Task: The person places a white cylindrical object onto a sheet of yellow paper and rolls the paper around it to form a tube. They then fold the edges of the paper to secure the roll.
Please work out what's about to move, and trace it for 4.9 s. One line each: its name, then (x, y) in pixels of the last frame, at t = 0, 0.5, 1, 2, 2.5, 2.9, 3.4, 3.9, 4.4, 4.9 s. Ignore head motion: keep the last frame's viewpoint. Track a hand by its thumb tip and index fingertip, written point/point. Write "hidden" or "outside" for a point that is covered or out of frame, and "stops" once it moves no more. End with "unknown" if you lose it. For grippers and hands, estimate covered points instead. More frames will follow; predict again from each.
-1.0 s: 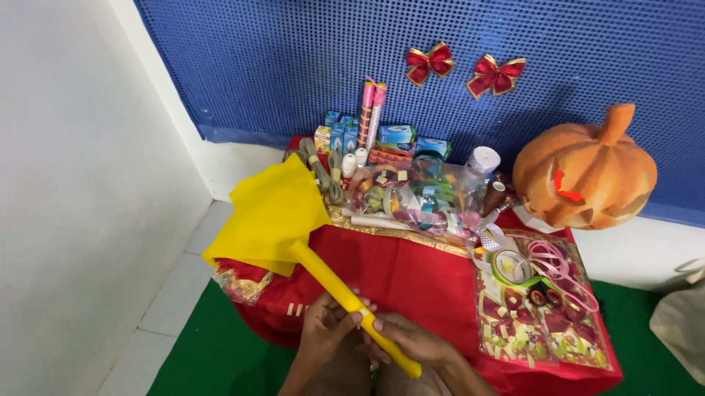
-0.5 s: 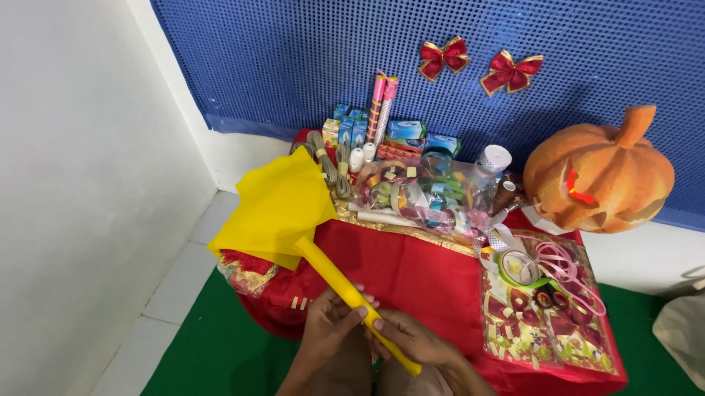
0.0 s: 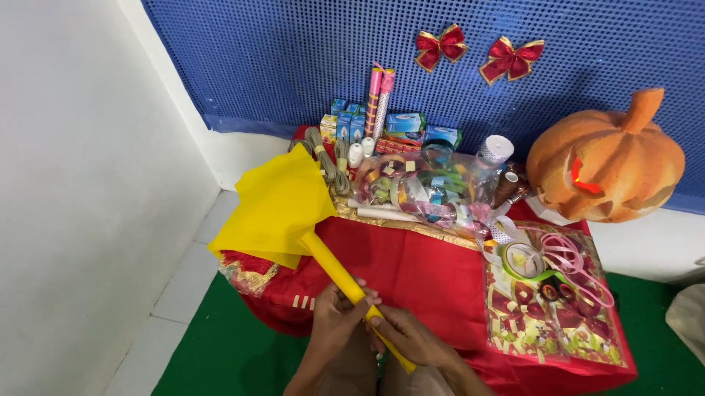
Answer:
yellow paper-wrapped tube: (359, 300) (364, 294) (372, 297) (392, 323) (389, 325) (394, 329) (398, 331) (400, 336) (406, 336) (390, 320)
left hand: (371, 298)/(365, 284) (374, 296)/(383, 283) (383, 313)/(378, 307) (402, 328)/(392, 332) (401, 330)/(381, 335) (399, 335)/(389, 339) (402, 337)/(408, 334) (402, 341)/(402, 342) (407, 343)/(404, 350) (404, 319)/(383, 317)
right hand: (371, 319)/(373, 342) (374, 314)/(362, 331) (399, 303)/(396, 282) (405, 338)/(413, 323) (402, 332)/(408, 320) (411, 331)/(413, 320) (428, 333)/(431, 309) (429, 331)/(420, 321) (431, 334)/(433, 319) (422, 300)/(422, 298)

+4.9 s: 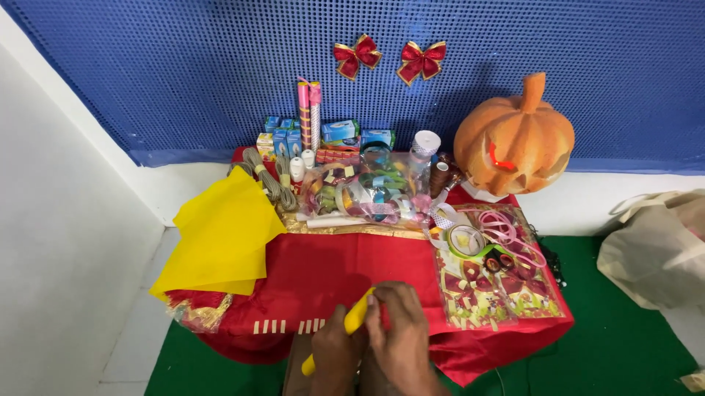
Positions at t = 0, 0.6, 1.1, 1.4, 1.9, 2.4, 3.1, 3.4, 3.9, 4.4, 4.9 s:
yellow paper-wrapped tube: (350, 323) (348, 314) (349, 337) (352, 338) (357, 331) (361, 320) (346, 317) (349, 293) (342, 312) (360, 334) (359, 337)
left hand: (367, 320)/(346, 322) (359, 317)/(356, 327) (371, 342)/(361, 352) (375, 346)/(364, 353) (379, 331)/(363, 343) (361, 317)/(375, 328) (334, 301)/(368, 298) (379, 313)/(374, 290) (361, 321)/(344, 337) (375, 336)/(354, 344) (368, 338)/(354, 345)
right hand: (372, 297)/(372, 295) (364, 303)/(361, 286) (369, 311)/(363, 304) (373, 311)/(368, 302) (379, 293)/(373, 278) (391, 269)/(382, 252) (390, 322)/(382, 300) (370, 329)/(371, 308) (387, 331)/(387, 321) (367, 346)/(373, 331) (372, 342)/(373, 328)

